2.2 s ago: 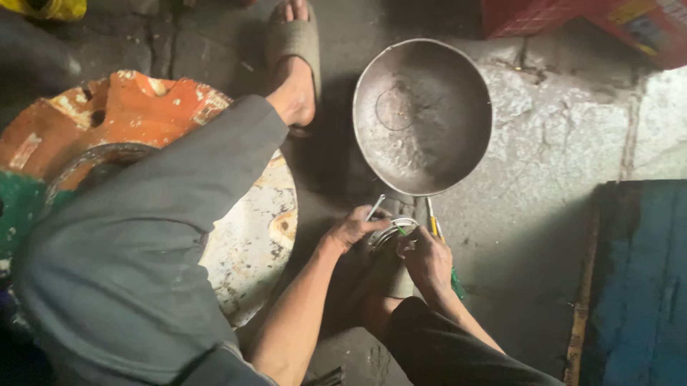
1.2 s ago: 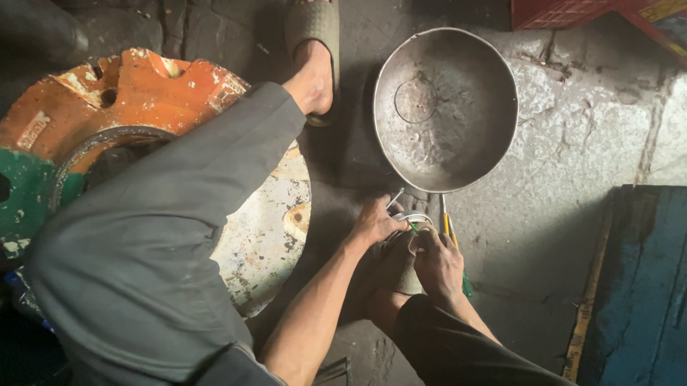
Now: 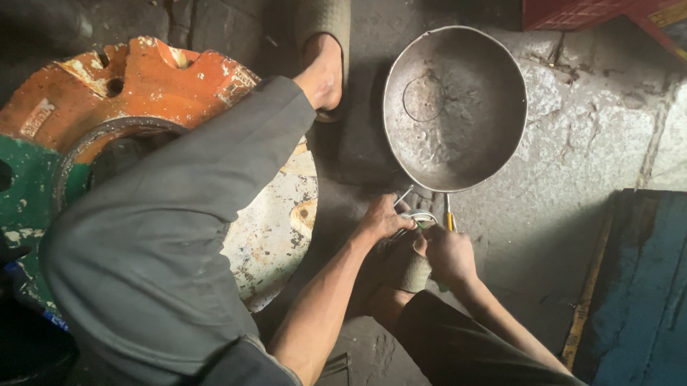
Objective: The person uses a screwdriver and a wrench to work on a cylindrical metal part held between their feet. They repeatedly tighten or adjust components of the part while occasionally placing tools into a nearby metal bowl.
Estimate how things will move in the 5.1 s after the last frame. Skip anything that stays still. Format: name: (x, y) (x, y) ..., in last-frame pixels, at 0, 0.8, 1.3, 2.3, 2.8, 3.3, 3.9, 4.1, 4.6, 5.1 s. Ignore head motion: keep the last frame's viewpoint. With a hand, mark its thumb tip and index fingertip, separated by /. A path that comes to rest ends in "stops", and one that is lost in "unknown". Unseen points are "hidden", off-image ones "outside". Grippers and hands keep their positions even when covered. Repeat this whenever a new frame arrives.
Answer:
small silver wrench: (403, 196) (402, 196) (401, 197) (404, 196) (389, 185) (406, 188) stops
left hand: (412, 226)/(404, 215) (412, 226)/(405, 214) (412, 226)/(404, 214) (402, 203)/(405, 212) (387, 188)/(391, 188) (408, 193)/(406, 183) (410, 196)/(408, 187) (409, 197)/(407, 188) (413, 199)/(406, 192) (415, 198)/(406, 194)
right hand: (426, 241)/(429, 237) (417, 238)/(435, 223) (422, 235)/(440, 226) (432, 235)/(426, 227) (427, 232)/(426, 225) (424, 233)/(425, 227) stops

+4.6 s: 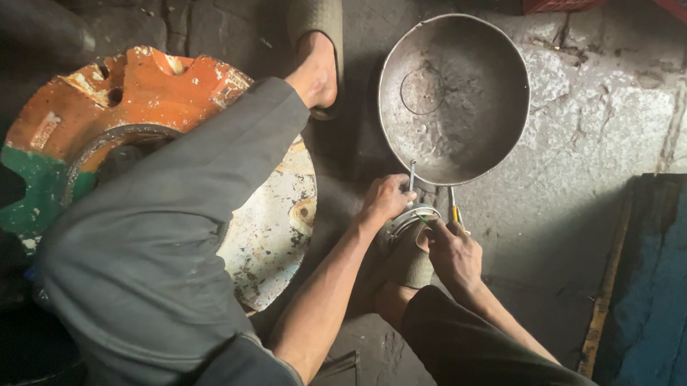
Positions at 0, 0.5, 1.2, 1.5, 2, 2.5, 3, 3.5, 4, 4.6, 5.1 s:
small silver wrench: (411, 181) (410, 180) (411, 180) (409, 181) (411, 181) (416, 180) (423, 182) (402, 185) (393, 193) (402, 185) (425, 199)
small green screwdriver: (426, 222) (424, 220) (424, 222) (427, 222) (427, 222) (424, 221) hidden hidden hidden (450, 251) (487, 315)
left hand: (415, 193)/(408, 187) (416, 192)/(407, 189) (415, 193)/(407, 189) (416, 193)/(407, 182) (416, 195)/(407, 189) (417, 194)/(413, 183) (414, 196)/(420, 185) (410, 197)/(405, 195) (401, 201)/(398, 198) (408, 183)/(412, 183) (431, 211)/(424, 199)
right hand: (431, 236)/(428, 223) (433, 243)/(425, 225) (425, 241)/(430, 223) (428, 229)/(437, 222) (431, 224)/(429, 229) (424, 235)/(434, 226) (424, 232)/(433, 228) (425, 232)/(428, 230) (422, 232)/(431, 228) (453, 254)/(454, 261) (483, 323)/(472, 332)

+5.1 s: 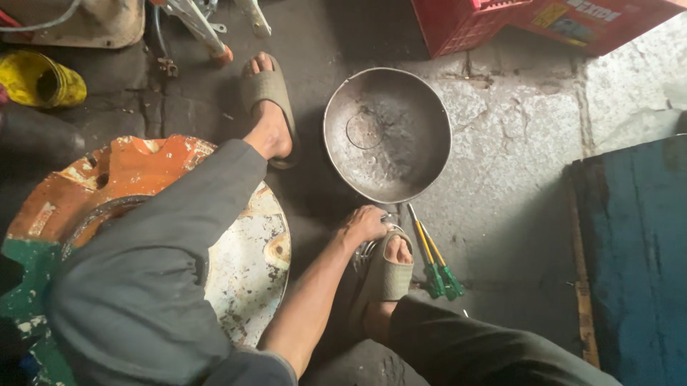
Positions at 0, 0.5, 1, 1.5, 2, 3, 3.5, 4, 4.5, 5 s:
small silver wrench: (385, 218) (377, 219) (372, 170) (380, 125) (380, 132) (386, 123) (373, 122) (340, 175) (349, 208) (361, 211)
small green screwdriver: (466, 314) (462, 300) (458, 289) (471, 273) (465, 276) (464, 276) (457, 264) (434, 237) (416, 244) (412, 238)
left hand: (392, 227)/(385, 218) (386, 224)/(382, 216) (381, 170)/(374, 163) (374, 127)/(377, 124) (370, 135)/(375, 127) (379, 131)/(386, 115) (374, 129)/(377, 120) (354, 176)/(353, 173) (365, 222)/(365, 216) (377, 223)/(359, 229)
right hand: (464, 322)/(457, 334) (462, 333)/(456, 345) (463, 295)/(453, 304) (475, 275)/(466, 282) (469, 283)/(462, 290) (467, 282)/(459, 290) (460, 270)/(453, 282) (440, 247)/(430, 253) (421, 253)/(414, 254) (411, 241)/(416, 237)

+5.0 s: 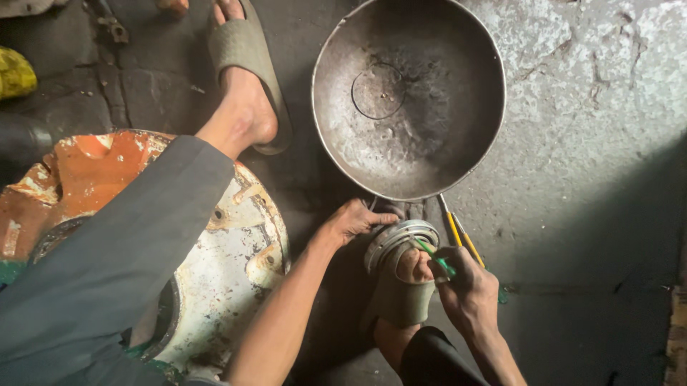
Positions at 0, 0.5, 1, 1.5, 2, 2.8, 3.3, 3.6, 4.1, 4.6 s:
small green screwdriver: (435, 256) (424, 248) (429, 248) (422, 241) (426, 244) (426, 244) (428, 245) (424, 247) (430, 244) (422, 239)
left hand: (394, 220)/(371, 226) (395, 222)/(390, 226) (395, 224)/(399, 221) (397, 224)/(401, 221) (400, 223)/(386, 227) (402, 225)/(405, 224) (401, 225)/(404, 222) (398, 227)/(401, 227) stops
right hand: (432, 263)/(440, 254) (430, 260)/(428, 249) (427, 257)/(429, 245) (430, 255)/(427, 242) (426, 249)/(434, 244) (430, 243)/(426, 257) (434, 241)/(427, 259) (417, 251)/(439, 243) (430, 252)/(449, 250) (431, 243)/(443, 248)

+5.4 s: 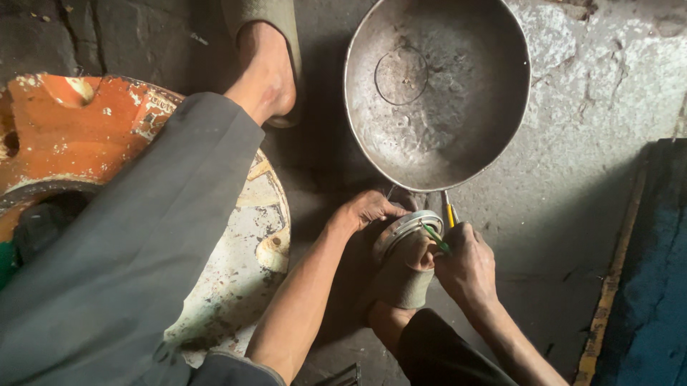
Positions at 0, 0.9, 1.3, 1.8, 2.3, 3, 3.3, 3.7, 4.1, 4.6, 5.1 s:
left hand: (406, 214)/(404, 215) (406, 215)/(409, 211) (405, 216)/(406, 214) (405, 215)/(407, 211) (408, 215)/(410, 213) (410, 215)/(389, 220) (411, 214)/(409, 212) (411, 214)/(414, 209) (411, 215)/(413, 214) stops
right hand: (436, 244)/(452, 239) (444, 236)/(445, 237) (445, 237)/(443, 232) (441, 237)/(448, 237) (441, 246)/(450, 232) (439, 247)/(443, 235) (439, 249)/(441, 239) (437, 246)/(438, 241) (451, 232)/(435, 245) (433, 243)/(436, 231) (434, 242)/(437, 234)

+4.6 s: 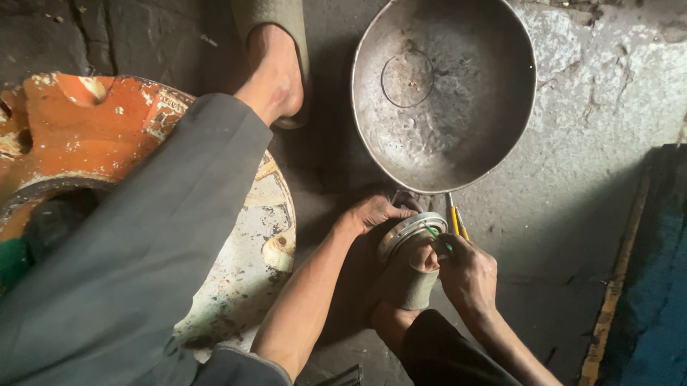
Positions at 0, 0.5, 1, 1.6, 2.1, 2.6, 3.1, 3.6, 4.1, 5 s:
small silver wrench: (394, 198) (393, 197) (394, 197) (394, 198) (395, 198) (381, 200) (380, 201) (415, 160) (415, 185) (424, 180)
left hand: (415, 216)/(418, 215) (416, 216)/(418, 216) (415, 217)/(418, 216) (416, 218)/(420, 216) (415, 217)/(418, 215) (387, 209)/(393, 210) (386, 184)/(392, 191) (428, 161)/(428, 166) (425, 182)/(426, 182) (431, 189)/(425, 196)
right hand: (438, 245)/(441, 233) (439, 244)/(442, 236) (438, 242)/(441, 237) (442, 257)/(442, 234) (442, 243)/(443, 239) (447, 232)/(442, 236) (449, 231)/(445, 236) (448, 232)/(446, 239) (448, 233)/(445, 234) (440, 251)/(441, 230)

